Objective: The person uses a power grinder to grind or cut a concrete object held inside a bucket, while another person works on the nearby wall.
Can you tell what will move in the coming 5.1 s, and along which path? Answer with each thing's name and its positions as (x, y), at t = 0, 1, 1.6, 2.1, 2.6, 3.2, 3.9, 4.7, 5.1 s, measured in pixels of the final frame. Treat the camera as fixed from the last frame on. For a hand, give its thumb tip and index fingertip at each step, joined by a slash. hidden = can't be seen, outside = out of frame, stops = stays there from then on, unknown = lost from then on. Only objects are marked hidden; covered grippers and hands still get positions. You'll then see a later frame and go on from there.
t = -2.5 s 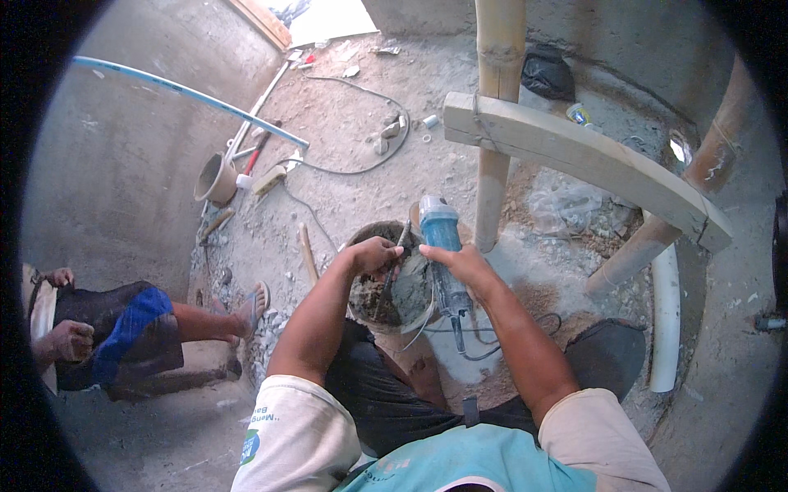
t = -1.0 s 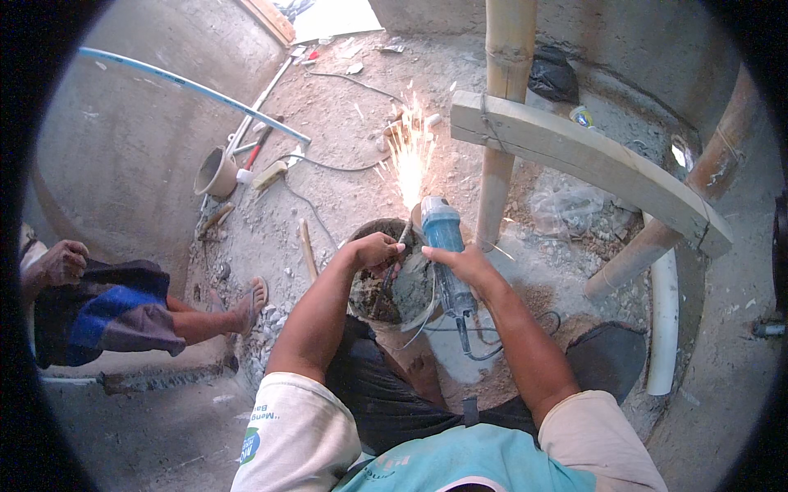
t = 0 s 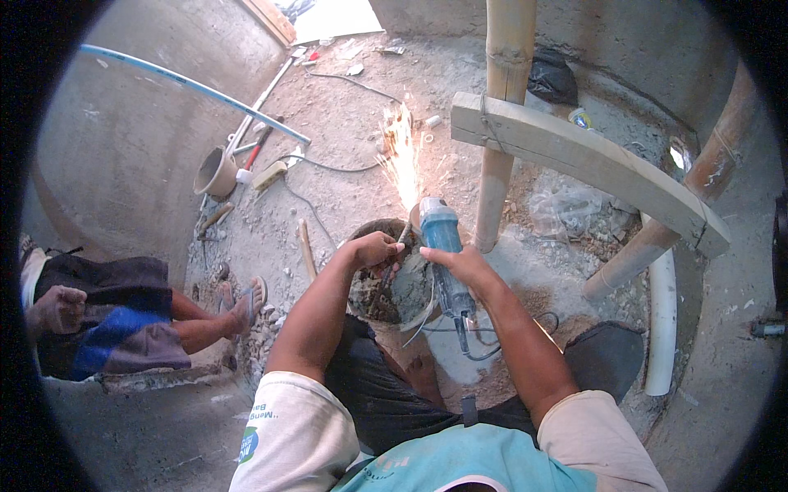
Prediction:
thin metal chisel: (395, 252) (394, 252) (350, 208) (326, 209) (336, 207) (373, 231) (386, 240) stops
left hand: (404, 246)/(401, 260) (403, 246)/(398, 261) (354, 203)/(359, 209) (342, 203)/(340, 187) (346, 207)/(339, 189) (383, 225)/(380, 239) (395, 236)/(390, 251) stops
right hand: (426, 253)/(437, 260) (427, 251)/(440, 253) (438, 245)/(450, 244) (438, 247)/(454, 252) (438, 247)/(451, 247) (436, 242)/(449, 249) (432, 248)/(445, 253) stops

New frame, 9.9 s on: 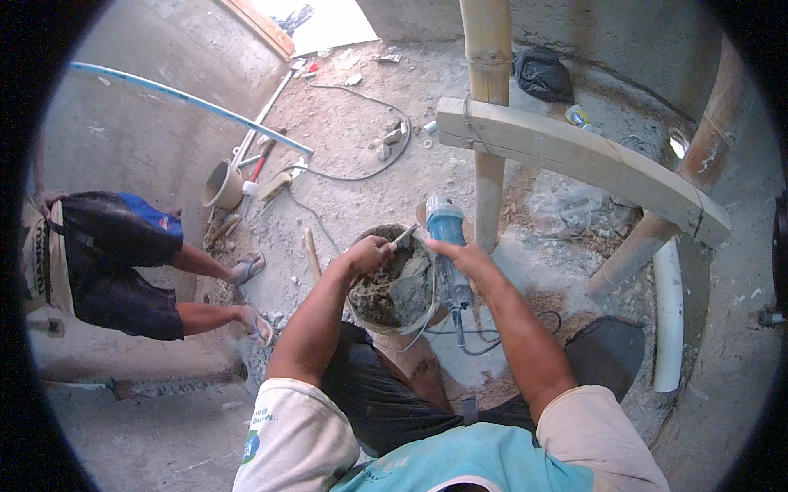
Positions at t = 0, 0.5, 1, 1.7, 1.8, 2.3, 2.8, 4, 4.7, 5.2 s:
blue angle grinder: (448, 247) (449, 250) (445, 250) (448, 249) (448, 249) (450, 250) (450, 239) (430, 230) (433, 233) (443, 231)
thin metal chisel: (389, 248) (394, 249) (392, 249) (394, 248) (394, 247) (395, 249) (350, 212) (362, 235) (363, 235) (358, 224)
left hand: (397, 244)/(392, 257) (401, 244)/(395, 260) (401, 245)/(393, 261) (401, 245)/(395, 260) (401, 245)/(395, 260) (401, 245)/(395, 260) (351, 206)/(356, 211) (372, 218)/(372, 230) (372, 220)/(371, 234) (368, 220)/(366, 224)
right hand: (434, 244)/(442, 255) (429, 248)/(444, 256) (427, 248)/(443, 258) (428, 247)/(442, 255) (429, 248)/(444, 255) (432, 247)/(449, 253) (433, 240)/(447, 246) (413, 239)/(420, 238) (413, 240)/(423, 241) (423, 235)/(434, 241)

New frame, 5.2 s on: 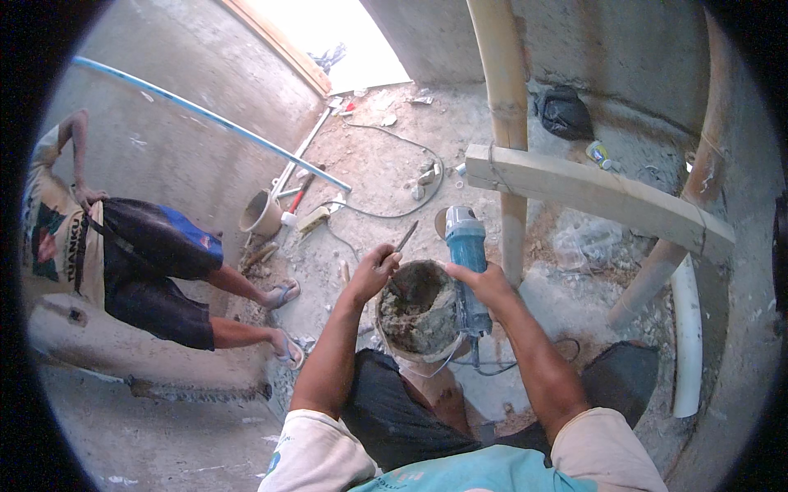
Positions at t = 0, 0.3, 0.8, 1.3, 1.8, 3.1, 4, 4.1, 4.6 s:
blue angle grinder: (468, 266) (468, 266) (464, 263) (459, 270) (458, 272) (482, 285) (479, 268) (480, 270) (471, 277)
thin metal chisel: (390, 258) (381, 249) (385, 253) (395, 258) (394, 261) (428, 276) (476, 309) (479, 312) (474, 319)
left hand: (400, 255)/(398, 258) (391, 251)/(383, 250) (394, 254)/(385, 255) (403, 261)/(393, 258) (404, 264)/(395, 261) (428, 282)/(422, 278) (466, 336)/(456, 317) (476, 335)/(468, 314) (464, 345)/(460, 322)
right hand: (450, 269)/(460, 275) (450, 269)/(460, 275) (447, 267)/(456, 270) (439, 276)/(449, 277) (441, 277)/(452, 279) (464, 284)/(472, 289) (459, 269)/(462, 272) (470, 268)/(474, 270) (458, 274)/(462, 275)

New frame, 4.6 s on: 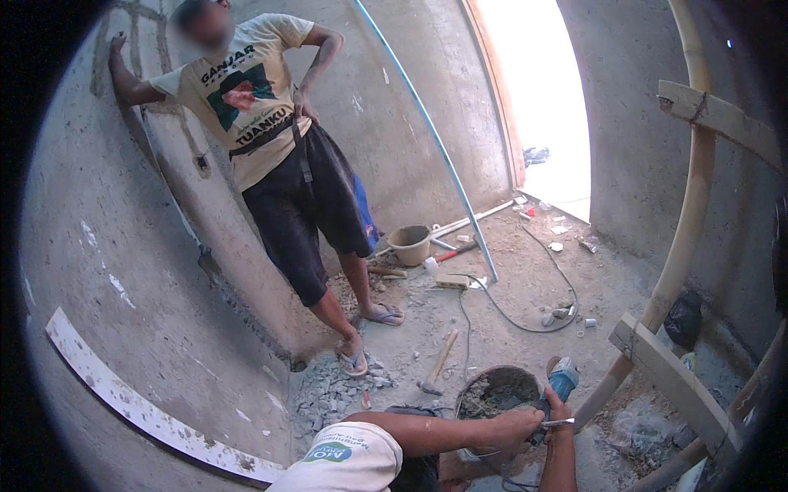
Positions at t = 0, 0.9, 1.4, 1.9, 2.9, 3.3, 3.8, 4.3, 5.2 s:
blue angle grinder: (554, 396) (571, 391) (567, 387) (563, 384) (553, 379) (555, 365) (554, 360) (550, 351) (485, 306)
thin metal chisel: (544, 424) (550, 374) hidden hidden hidden hidden hidden (598, 363) (625, 368)
left hand: (523, 440)/(533, 421) (557, 373)/(552, 372) (564, 359)/(565, 386) (573, 385)/(564, 383) (564, 383)/(560, 379) (567, 355)/(569, 363) (565, 352)/(569, 354) (558, 342)/(566, 345) (477, 286)/(504, 283)
right hand: (548, 388)/(547, 392) (566, 382)/(563, 388) (564, 379)/(561, 384) (556, 393)/(559, 391) (538, 398)/(556, 386) (577, 379)/(571, 378) (569, 384)/(557, 386) (596, 370)/(584, 377) (635, 360)/(620, 366)

